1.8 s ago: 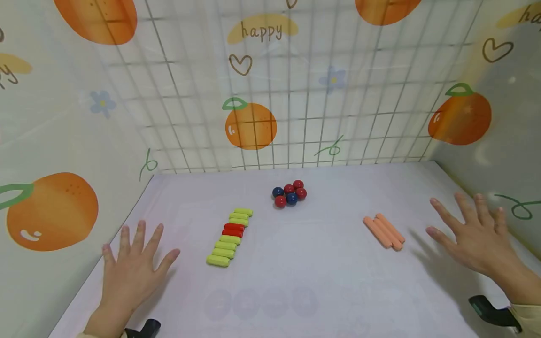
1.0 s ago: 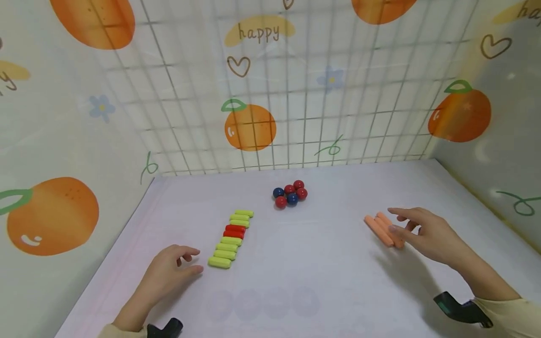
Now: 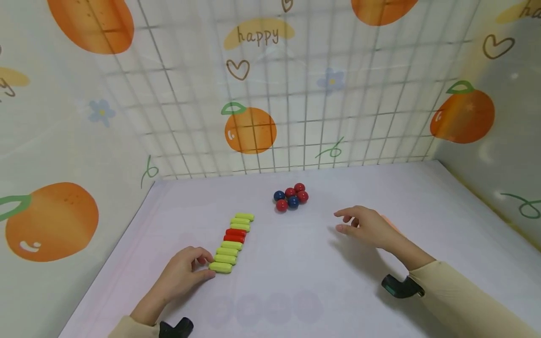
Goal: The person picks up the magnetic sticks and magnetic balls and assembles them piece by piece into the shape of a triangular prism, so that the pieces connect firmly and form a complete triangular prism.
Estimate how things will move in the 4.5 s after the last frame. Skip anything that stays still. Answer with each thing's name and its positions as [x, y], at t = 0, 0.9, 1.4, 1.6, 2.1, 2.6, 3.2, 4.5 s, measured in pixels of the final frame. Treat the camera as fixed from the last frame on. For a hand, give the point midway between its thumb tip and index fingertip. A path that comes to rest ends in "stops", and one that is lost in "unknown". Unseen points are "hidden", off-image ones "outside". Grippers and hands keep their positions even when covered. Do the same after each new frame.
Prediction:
short yellow-green magnetic stick: [221, 268] [229, 282] [229, 286] [230, 286] [231, 287] [239, 287] [253, 284] [268, 281]
red magnetic ball: [303, 196] [303, 196] [303, 196] [302, 195] [302, 196] [308, 215] [301, 253] [289, 268]
left hand: [213, 268] [221, 285] [221, 287] [221, 288] [222, 288] [231, 290] [246, 289] [260, 287]
right hand: [333, 222] [303, 199] [301, 197] [301, 197] [301, 199] [306, 218] [299, 256] [287, 270]

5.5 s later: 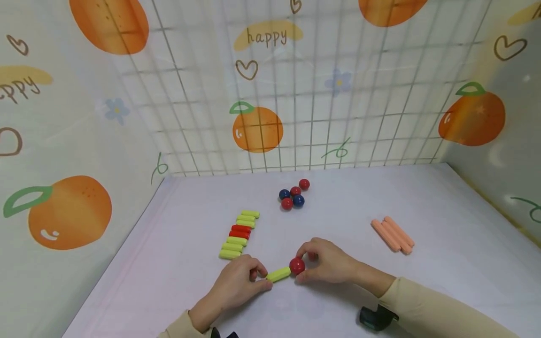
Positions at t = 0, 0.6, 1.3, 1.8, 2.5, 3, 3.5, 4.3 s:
short yellow-green magnetic stick: [279, 274] [285, 283] [292, 281] [292, 275] [290, 273] stops
red magnetic ball: [297, 266] [289, 261] [274, 271] [273, 272] stops
dark blue magnetic ball: [298, 201] [298, 201] [298, 201] [298, 201] [298, 200] [303, 213] [313, 244] [308, 263]
right hand: [293, 268] [296, 263] [310, 213] [301, 204] [297, 203] [302, 216] [311, 247] [305, 267]

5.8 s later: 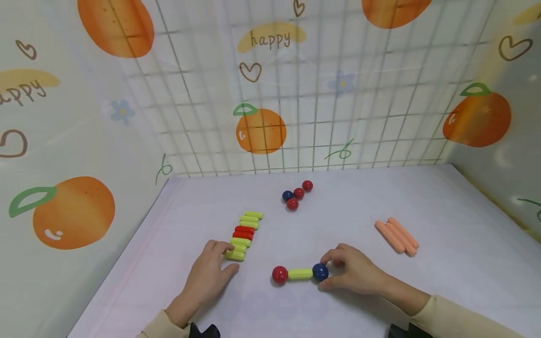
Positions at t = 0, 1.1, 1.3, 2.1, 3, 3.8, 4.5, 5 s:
short yellow-green magnetic stick: [235, 255] [238, 260] [242, 260] [278, 252] [288, 253] [288, 256] [285, 261] [285, 261]
left hand: [236, 259] [232, 266] [237, 265] [273, 259] [284, 263] [286, 267] [281, 276] [279, 276]
right hand: [317, 275] [320, 276] [320, 276] [320, 276] [319, 277] [319, 277] [317, 279] [319, 237]

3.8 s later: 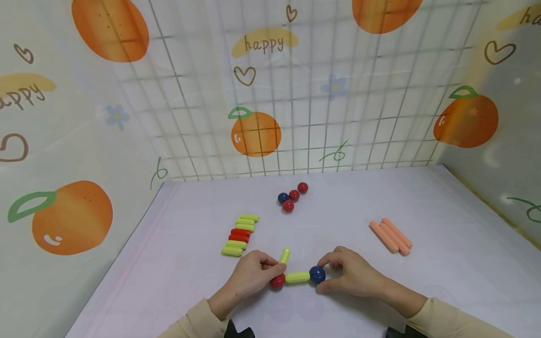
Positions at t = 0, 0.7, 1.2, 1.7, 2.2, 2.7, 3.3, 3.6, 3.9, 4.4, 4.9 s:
red magnetic ball: [303, 188] [303, 188] [303, 188] [303, 188] [303, 188] [301, 188] [302, 189] [305, 187] [298, 197] [288, 238] [288, 244]
left hand: [282, 268] [277, 277] [275, 277] [272, 277] stops
right hand: [314, 278] [313, 280] [314, 238] [308, 197] [303, 190] [300, 189] [299, 190] [301, 190] [295, 201] [283, 242] [284, 249]

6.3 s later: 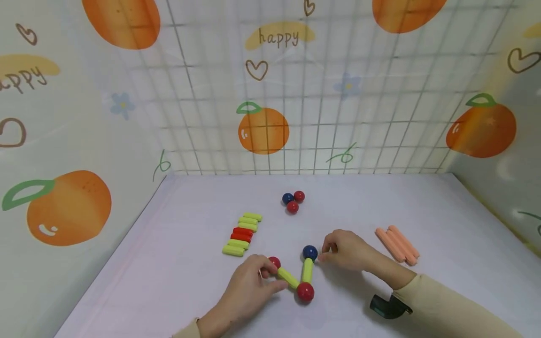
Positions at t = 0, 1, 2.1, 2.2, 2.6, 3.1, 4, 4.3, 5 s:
short yellow-green magnetic stick: [308, 271] [313, 257] stops
short yellow-green magnetic stick: [288, 279] [306, 274] stops
short yellow-green magnetic stick: [233, 251] [233, 251] [243, 254] [246, 254] [262, 253] [279, 254] [289, 258] [289, 259] [291, 262]
red magnetic ball: [305, 292] [327, 273] stops
dark blue magnetic ball: [310, 253] [302, 243] [297, 246] stops
red magnetic ball: [274, 264] [286, 272] [286, 280] stops
left hand: [283, 282] [237, 250] [240, 258] [244, 258] [259, 260] [276, 261] [283, 264] [284, 266] [286, 278]
right hand: [317, 259] [320, 277] stops

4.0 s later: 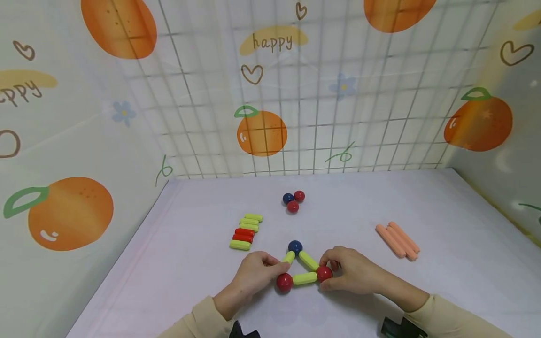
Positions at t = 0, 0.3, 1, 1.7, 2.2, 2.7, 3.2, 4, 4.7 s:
short yellow-green magnetic stick: [309, 260] [309, 260] [309, 260] [309, 260] [309, 260] [309, 260] [309, 260] [309, 260] [299, 251]
short yellow-green magnetic stick: [240, 245] [240, 245] [240, 245] [240, 245] [241, 246] [243, 253] [260, 256] [282, 269] [289, 271]
red magnetic ball: [325, 274] [325, 274] [325, 274] [325, 274] [325, 274] [325, 274] [325, 274] [325, 274] [317, 255]
dark blue magnetic ball: [295, 247] [295, 247] [295, 247] [295, 247] [295, 247] [295, 247] [295, 247] [295, 247] [281, 246]
left hand: [282, 266] [284, 267] [285, 279] [243, 256] [234, 248] [237, 259] [259, 263] [281, 275] [284, 284]

